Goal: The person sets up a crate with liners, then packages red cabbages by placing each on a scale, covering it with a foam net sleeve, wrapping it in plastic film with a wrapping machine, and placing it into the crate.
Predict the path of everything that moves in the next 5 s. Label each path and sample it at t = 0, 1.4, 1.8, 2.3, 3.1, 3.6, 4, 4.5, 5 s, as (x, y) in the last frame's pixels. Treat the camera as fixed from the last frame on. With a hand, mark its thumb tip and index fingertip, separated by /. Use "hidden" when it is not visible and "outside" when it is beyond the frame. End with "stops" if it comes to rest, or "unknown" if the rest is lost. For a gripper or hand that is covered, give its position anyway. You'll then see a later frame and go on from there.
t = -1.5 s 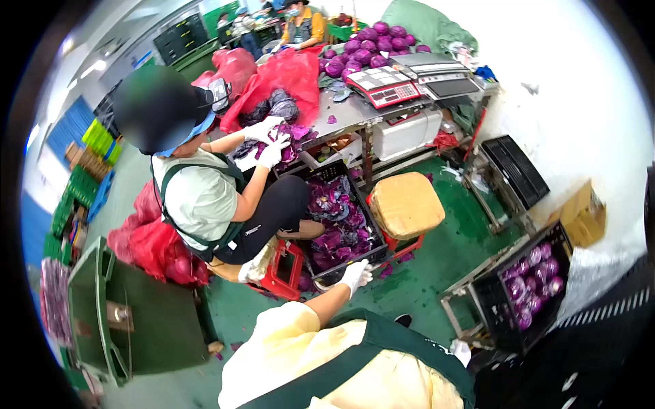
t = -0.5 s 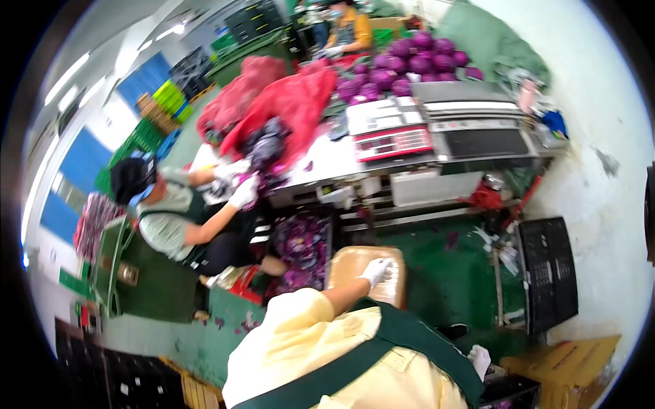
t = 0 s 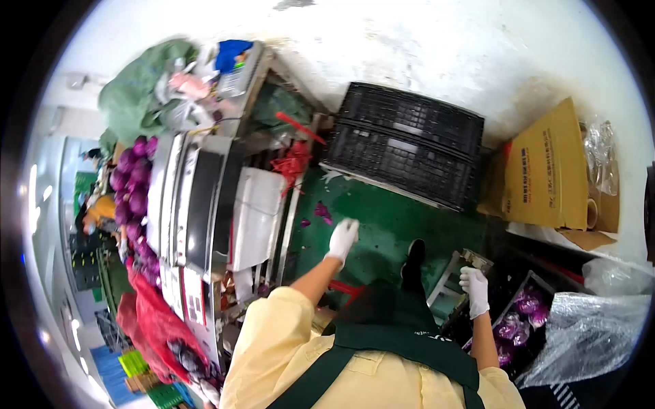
black folding crate: (404, 143) (405, 141) (408, 146) (409, 131) (387, 130) stops
red cabbage: hidden hidden hidden hidden hidden hidden (161, 282) (165, 276) (168, 269)
left hand: (356, 222)/(356, 226) (383, 146)/(382, 144) (388, 160)/(388, 152) (395, 149)/(382, 141) (286, 228)/(288, 218) (200, 313)/(200, 305) (158, 279)/(148, 284) (154, 260)/(151, 263) (172, 269)/(159, 267)
right hand: (469, 271)/(464, 270) (390, 150)/(400, 153) (420, 159)/(421, 158) (421, 145)/(423, 148) (440, 199)/(438, 195) (284, 188)/(283, 185) (248, 163)/(256, 165) (252, 162)/(260, 167) (252, 160)/(262, 165)

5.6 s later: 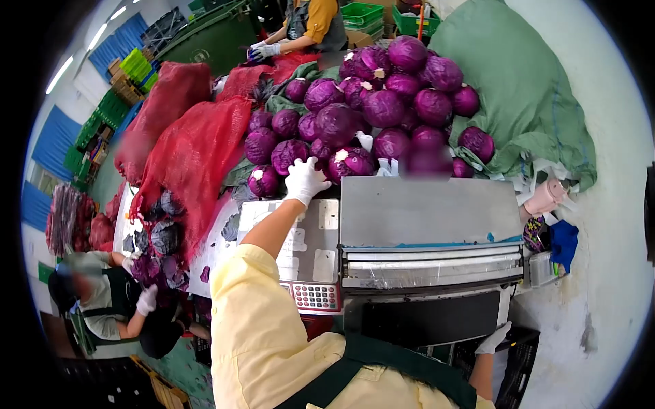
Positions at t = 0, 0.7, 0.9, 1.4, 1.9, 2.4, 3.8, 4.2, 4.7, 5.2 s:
red cabbage: (310, 172) (316, 161) (315, 160) (309, 175) (280, 253) (292, 308) (293, 252) (285, 312) (392, 367) (474, 233)
white foam net sleeve: hidden (545, 171) (540, 163) (551, 199) (548, 267) (418, 327) (286, 247) (287, 311) (393, 364) (471, 234)
left hand: (325, 186)/(311, 159) (331, 150)/(309, 149) (328, 151)/(312, 146) (323, 184)/(309, 144) (298, 266)/(285, 253) (371, 321)/(341, 290) (270, 265)/(289, 265) (266, 301)/(285, 290) (339, 342)/(369, 333) (466, 214)/(470, 205)
right hand: (509, 318)/(500, 309) (550, 202)/(547, 196) (536, 163)/(535, 158) (556, 181)/(551, 178) (539, 270)/(534, 267) (408, 323)/(408, 324) (292, 208)/(303, 203) (304, 286)/(299, 286) (429, 312)/(402, 321) (489, 202)/(467, 203)

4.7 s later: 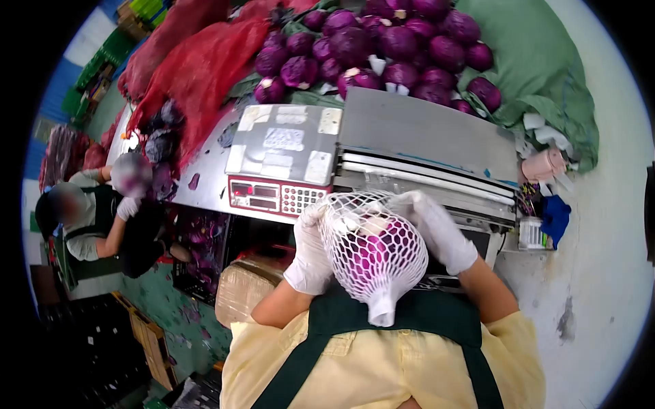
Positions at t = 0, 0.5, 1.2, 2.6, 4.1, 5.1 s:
red cabbage: (374, 251) (468, 138) (468, 128) (472, 190) (448, 300) (513, 318)
white foam net sleeve: (374, 254) (465, 141) (468, 128) (472, 190) (448, 300) (513, 318)
left hand: (319, 203)/(352, 200) (460, 108)/(465, 108) (410, 120)/(422, 101) (469, 155)/(460, 188) (448, 269)/(446, 259) (536, 268)/(536, 266)
right hand: (418, 198)/(388, 209) (485, 117)/(463, 114) (507, 145)/(506, 124) (504, 216)/(476, 176) (455, 273)/(456, 277) (528, 329)/(528, 312)

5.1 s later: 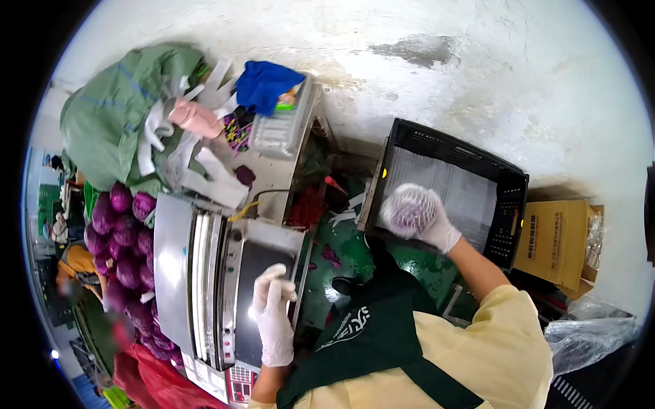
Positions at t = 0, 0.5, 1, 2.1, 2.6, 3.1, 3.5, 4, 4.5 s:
red cabbage: (409, 211) hidden hidden hidden hidden hidden hidden (398, 226) (398, 226)
small red cabbage with white stem: (198, 379) (198, 379) (198, 379) outside outside outside (208, 397) (186, 339) (185, 339)
white foam net sleeve: (409, 211) hidden hidden hidden hidden hidden hidden (398, 226) (398, 226)
left hand: (276, 288)/(279, 279) (272, 359)/(264, 351) (203, 392)/(190, 402) outside outside outside (212, 393)/(197, 393) (200, 350)/(165, 333) (215, 386)/(203, 370)
right hand: (435, 184)/(406, 185) (423, 177)/(418, 174) (317, 254)/(320, 246) (326, 237)/(327, 237) (327, 249)/(325, 251) (329, 249)/(327, 254) (319, 255)/(321, 260) (282, 258)/(282, 254) (213, 296)/(206, 304)

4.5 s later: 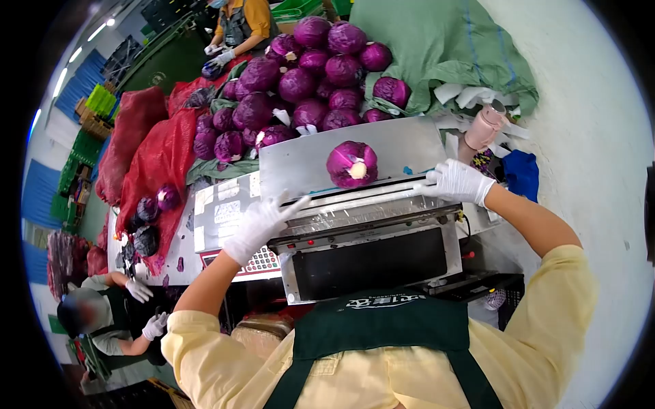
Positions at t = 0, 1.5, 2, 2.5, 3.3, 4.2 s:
small red cabbage with white stem: (352, 165) (389, 293) (395, 287) (390, 308) (365, 368) (519, 303)
left hand: (285, 216)/(316, 198) (366, 304)/(368, 292) (336, 292)/(344, 305) (385, 309)/(391, 303) (390, 354)/(391, 347) (516, 315)/(522, 281)
right hand: (438, 195)/(424, 189) (418, 295)/(406, 290) (456, 273)/(456, 290) (393, 310)/(391, 304) (368, 343)/(360, 319) (534, 301)/(524, 290)

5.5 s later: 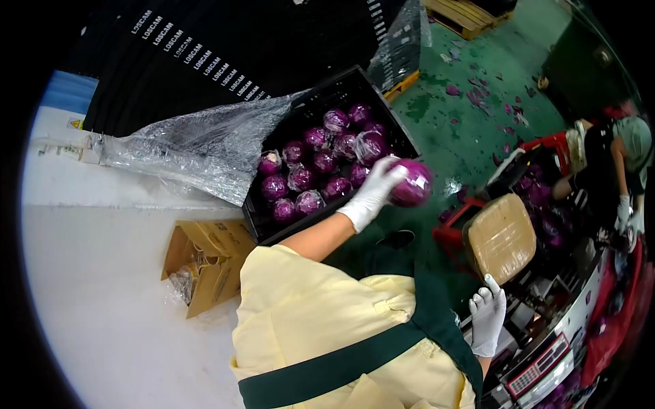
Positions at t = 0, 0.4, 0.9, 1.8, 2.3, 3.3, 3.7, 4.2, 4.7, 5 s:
small red cabbage with white stem: (408, 183) (351, 108) hidden hidden hidden hidden hidden hidden hidden hidden
large dark red cabbage: outside outside outside outside outside (582, 383) (580, 377) stops
left hand: (402, 168)/(398, 160) (360, 108)/(337, 102) (554, 190)/(550, 173) unknown
right hand: (503, 288)/(489, 275) (497, 262)/(482, 256) (530, 346)/(528, 335) outside outside outside outside outside outside unknown

